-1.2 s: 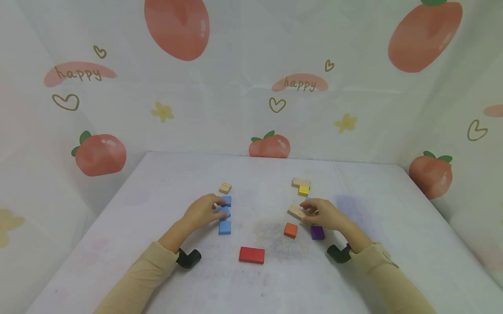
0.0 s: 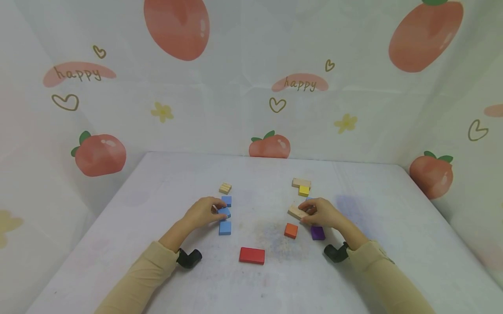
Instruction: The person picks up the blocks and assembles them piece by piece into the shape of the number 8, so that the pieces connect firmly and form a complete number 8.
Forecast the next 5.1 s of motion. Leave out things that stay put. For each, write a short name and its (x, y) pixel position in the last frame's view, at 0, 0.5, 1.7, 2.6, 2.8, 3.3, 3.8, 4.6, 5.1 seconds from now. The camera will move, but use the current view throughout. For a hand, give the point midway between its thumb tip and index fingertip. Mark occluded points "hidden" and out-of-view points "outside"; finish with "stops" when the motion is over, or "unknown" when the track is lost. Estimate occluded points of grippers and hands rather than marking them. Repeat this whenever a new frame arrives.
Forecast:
long plain wooden block: (300, 215) (299, 214) (290, 208) (278, 202) (276, 203) (272, 203) stops
right hand: (298, 217) (298, 216) (289, 209) (276, 204) (274, 204) (271, 205) (269, 206) (269, 206) (276, 206)

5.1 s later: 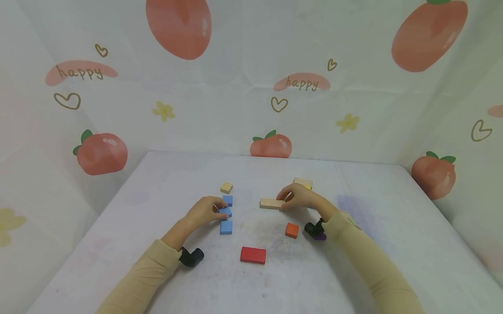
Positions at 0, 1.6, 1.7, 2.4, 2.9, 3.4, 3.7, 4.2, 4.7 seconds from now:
light blue square block: (226, 213) (227, 209) (228, 207) (234, 203) (239, 199) (242, 197) (246, 197) (249, 195) (251, 196)
left hand: (224, 215) (226, 211) (226, 209) (233, 204) (238, 201) (242, 199) (245, 198) (249, 197) (252, 196)

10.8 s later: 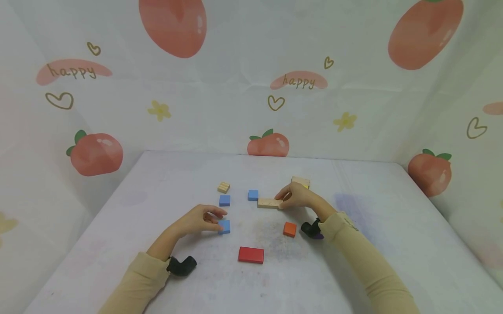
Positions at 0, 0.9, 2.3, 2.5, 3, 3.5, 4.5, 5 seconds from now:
light blue square block: (224, 226) (224, 226) (227, 219) (229, 218) (235, 215) (240, 213) (250, 211) (252, 210)
left hand: (222, 224) (220, 227) (224, 221) (225, 219) (231, 217) (238, 214) (247, 211) (249, 211)

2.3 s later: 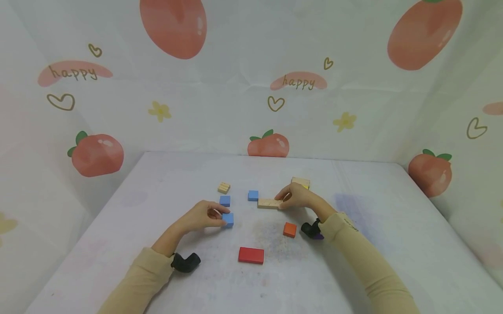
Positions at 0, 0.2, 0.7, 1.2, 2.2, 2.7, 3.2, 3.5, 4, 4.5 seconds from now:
light blue square block: (227, 220) (229, 218) (235, 215) (240, 213) (250, 211) stops
left hand: (224, 221) (225, 220) (231, 217) (238, 214) (247, 211) stops

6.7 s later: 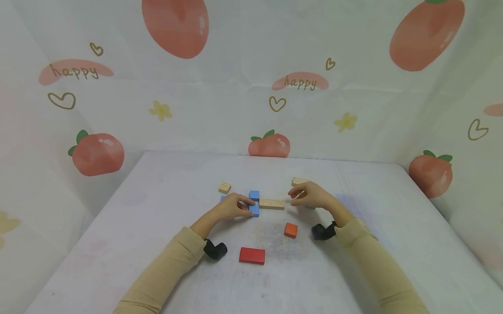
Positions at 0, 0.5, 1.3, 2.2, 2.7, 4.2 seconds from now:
right hand: (289, 201) (303, 199) (313, 203) (311, 204) (310, 205) (307, 199)

